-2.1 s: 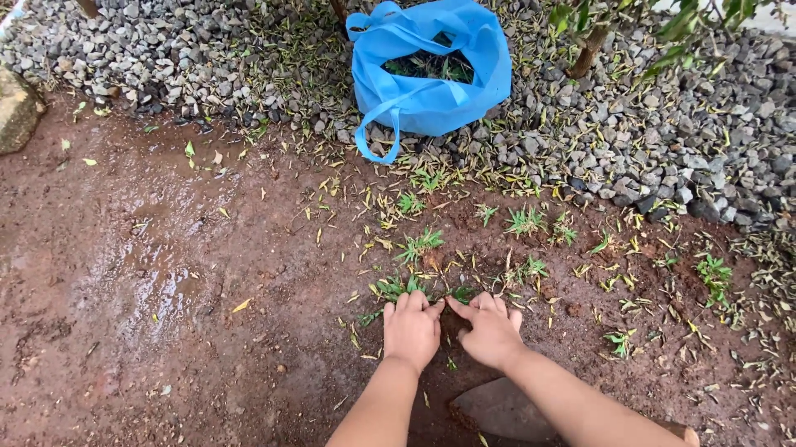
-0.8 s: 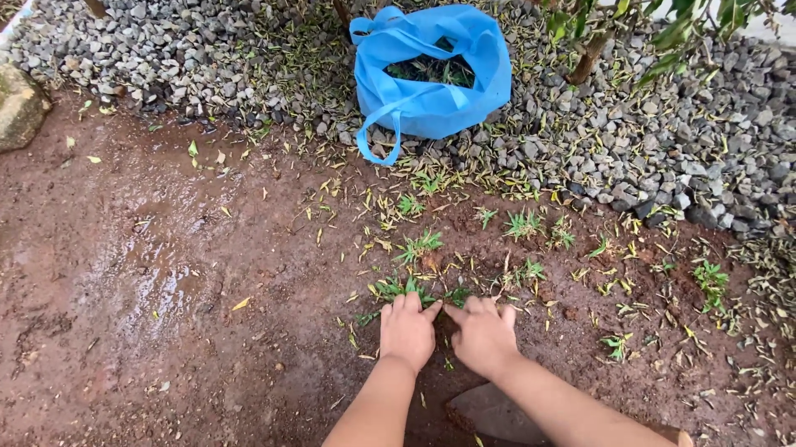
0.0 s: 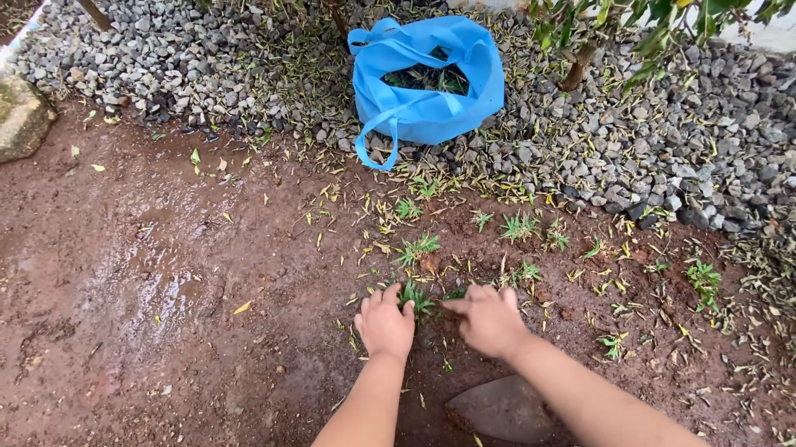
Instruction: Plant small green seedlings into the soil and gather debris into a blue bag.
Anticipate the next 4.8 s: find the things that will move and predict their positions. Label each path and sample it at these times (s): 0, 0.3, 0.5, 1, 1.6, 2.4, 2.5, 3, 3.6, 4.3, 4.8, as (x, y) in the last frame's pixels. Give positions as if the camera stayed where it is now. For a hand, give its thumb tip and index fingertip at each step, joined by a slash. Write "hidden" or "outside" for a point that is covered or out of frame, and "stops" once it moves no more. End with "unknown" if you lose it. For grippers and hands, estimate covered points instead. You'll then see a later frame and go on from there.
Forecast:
leafy green seedling: (414, 298) (423, 298) (437, 291) (470, 301) (481, 316) (468, 299) (473, 301) (469, 296) (443, 280) (442, 284) (459, 293)
left hand: (408, 305)/(398, 287) (409, 296)/(408, 291) (419, 283)/(415, 277) (453, 303)/(452, 303) (463, 323)/(458, 305) (454, 307)/(449, 301) (458, 308)/(451, 305) (450, 301)/(444, 303) (427, 286)/(428, 288) (429, 290)/(429, 293) (453, 306)/(445, 304)
right hand: (469, 322)/(447, 300) (510, 300)/(497, 290) (517, 330)/(503, 321) (518, 338)/(499, 311) (525, 336)/(506, 318) (518, 350)/(496, 323) (517, 341)/(500, 318) (515, 348)/(491, 317) (529, 336)/(502, 304) (537, 348)/(509, 320) (534, 349)/(520, 322)

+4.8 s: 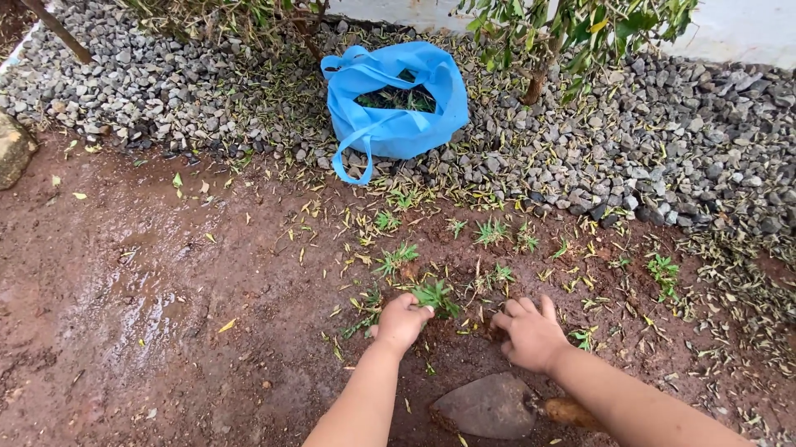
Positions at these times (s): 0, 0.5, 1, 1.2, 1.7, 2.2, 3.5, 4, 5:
metal trowel with wooden handle: (511, 407) (511, 407) (534, 375) (576, 320) (572, 322) (566, 325) (568, 300) (571, 316) (572, 323)
leafy green seedling: (434, 297) (445, 297) (441, 289) (438, 301) (455, 313) stops
left hand: (433, 312)/(426, 310) (444, 313)/(435, 311) (436, 306)/(428, 307) (434, 316)/(424, 314) (449, 327)/(440, 324) (451, 328)/(442, 326) (446, 324)/(441, 327) stops
right hand: (510, 348)/(496, 323) (506, 325)/(505, 319) (598, 414)/(566, 382) (621, 336)/(602, 322) (598, 330)/(604, 341) (594, 337)/(591, 327) (615, 328)/(605, 324) (610, 329)/(605, 336) (619, 378)/(609, 355)

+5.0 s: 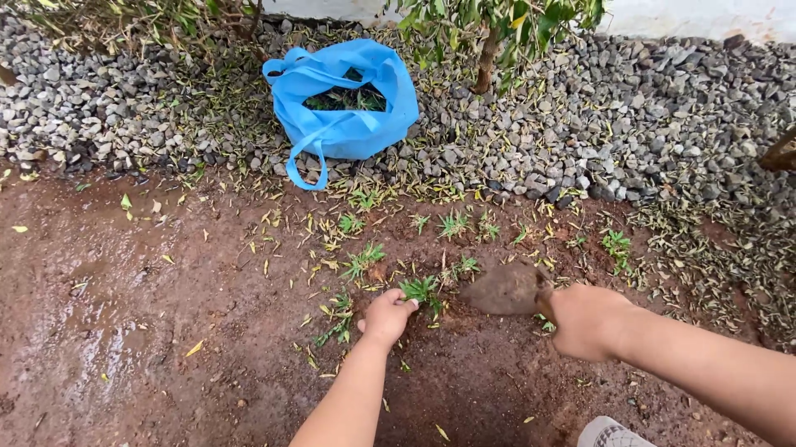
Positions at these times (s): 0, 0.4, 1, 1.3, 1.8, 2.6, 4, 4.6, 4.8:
metal trowel with wooden handle: (521, 289) (534, 296) (532, 294) (520, 290) (526, 297) (561, 288) (532, 299) (547, 279) (564, 286)
leafy green seedling: (420, 292) (437, 297) (442, 302) (445, 298) stops
left hand: (417, 305)/(411, 308) (434, 314)/(428, 313) (445, 318)/(434, 321) (451, 321)/(440, 321) (459, 318)/(430, 311) (454, 324)/(424, 311) (451, 313)/(429, 307) (444, 313)/(426, 314) (449, 316)/(428, 295)
right hand: (569, 333)/(562, 315) (596, 336)/(579, 293) (602, 362)/(572, 302) (600, 369)/(559, 311) (591, 377)/(565, 316) (604, 362)/(606, 321) (596, 374)/(574, 317) (604, 353)/(592, 300) (616, 356)/(614, 312)

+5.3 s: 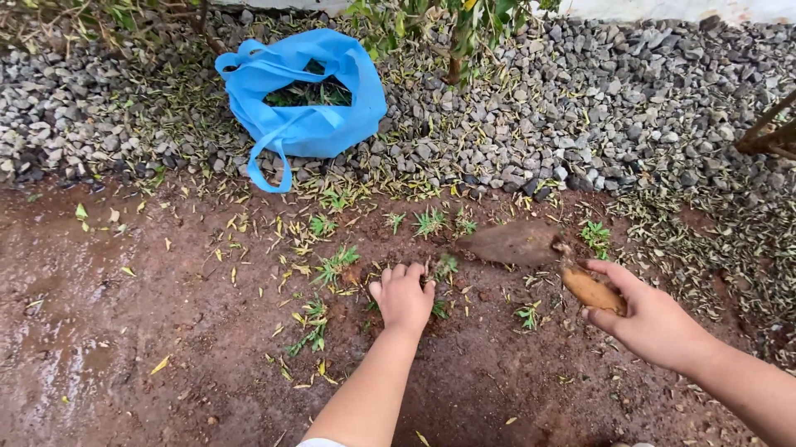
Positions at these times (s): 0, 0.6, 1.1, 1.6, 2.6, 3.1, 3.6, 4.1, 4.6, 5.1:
metal trowel with wooden handle: (535, 247) (475, 231) (510, 255) (486, 213) (489, 251) (495, 278) (499, 263) (457, 290) (530, 325) (517, 263)
small seedling with long pale stem: (444, 266) (387, 255) (366, 246) (349, 246) (379, 254) (396, 253) (370, 254) (365, 240) (441, 262) (442, 261)
left hand: (432, 286)/(420, 274) (389, 272)/(384, 277) (365, 266)/(367, 266) (352, 265)/(353, 271) (378, 274)/(377, 281) (394, 273)/(394, 279) (374, 272)/(370, 284) (370, 260)/(371, 267) (428, 274)/(419, 273) (420, 284)/(403, 276)
right hand: (583, 314)/(585, 266) (529, 262)/(519, 225) (566, 301)/(560, 265) (545, 260)/(539, 234) (510, 253)/(523, 259) (524, 279)/(530, 290) (549, 267)/(540, 254) (513, 300)/(502, 283) (614, 329)/(594, 304) (578, 299)/(571, 270)

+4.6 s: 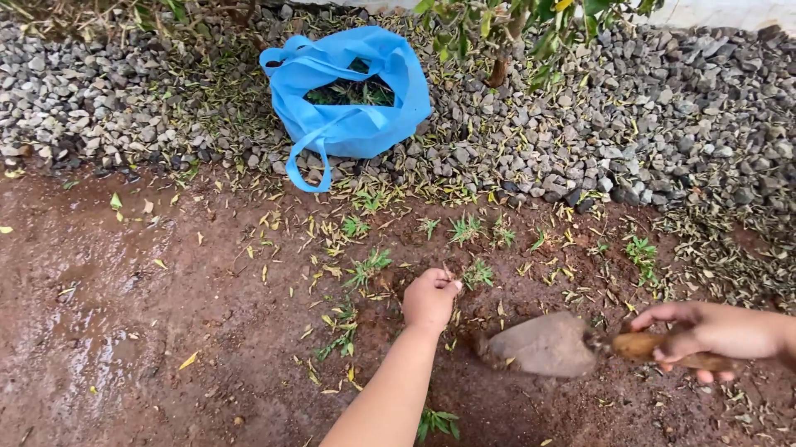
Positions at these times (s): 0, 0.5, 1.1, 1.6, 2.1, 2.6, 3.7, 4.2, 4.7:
metal trowel with wooden handle: (566, 345) (559, 281) (554, 269) (551, 271) (554, 275) (553, 282) (609, 280) (598, 278) (523, 289)
left hand: (459, 285)/(450, 283) (450, 294)/(432, 284) (466, 294)/(444, 283) (463, 300)/(452, 282) (455, 285)/(449, 278) (469, 290)/(461, 284) (495, 324)/(462, 291) (464, 296)/(442, 292) (401, 391)/(393, 377)
right hand: (661, 358)/(637, 328) (627, 326)/(618, 292) (625, 332)/(611, 288) (610, 331)/(602, 291) (612, 340)/(607, 300) (603, 352)/(603, 310) (668, 354)/(668, 314) (661, 349)/(658, 309) (583, 332)/(569, 300)

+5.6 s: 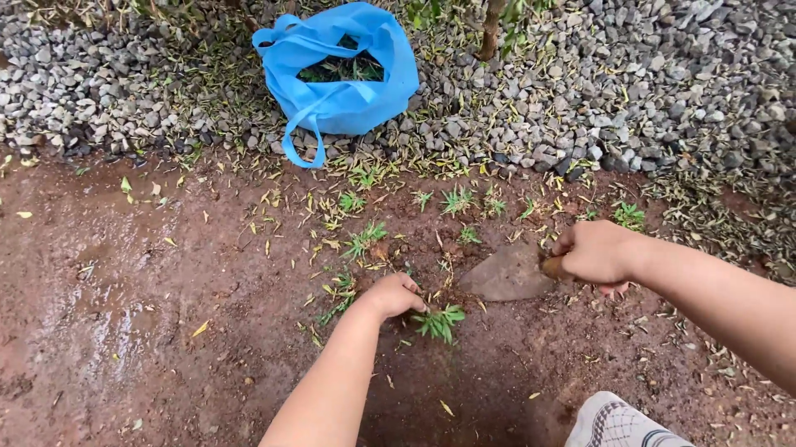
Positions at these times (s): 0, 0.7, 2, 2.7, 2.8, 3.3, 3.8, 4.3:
metal trowel with wooden handle: (525, 272) (531, 260) (568, 246) (564, 275) (552, 252) (554, 227) (528, 254) (517, 248)
leafy green seedling: (438, 322) (435, 283) (445, 277) (442, 274) (444, 275) (430, 260) stops
left hand: (422, 310)/(415, 297) (415, 278)/(419, 271) (429, 281)/(420, 272) (427, 277)/(418, 267) (428, 276)/(420, 267) (413, 262)/(403, 256) stops
right hand: (544, 268)/(556, 266) (572, 271)/(570, 253) (607, 262)/(618, 250) (597, 284)/(605, 277) (606, 281)/(608, 253) (611, 295)/(576, 243) (590, 286)/(545, 245) (598, 289)/(554, 244)

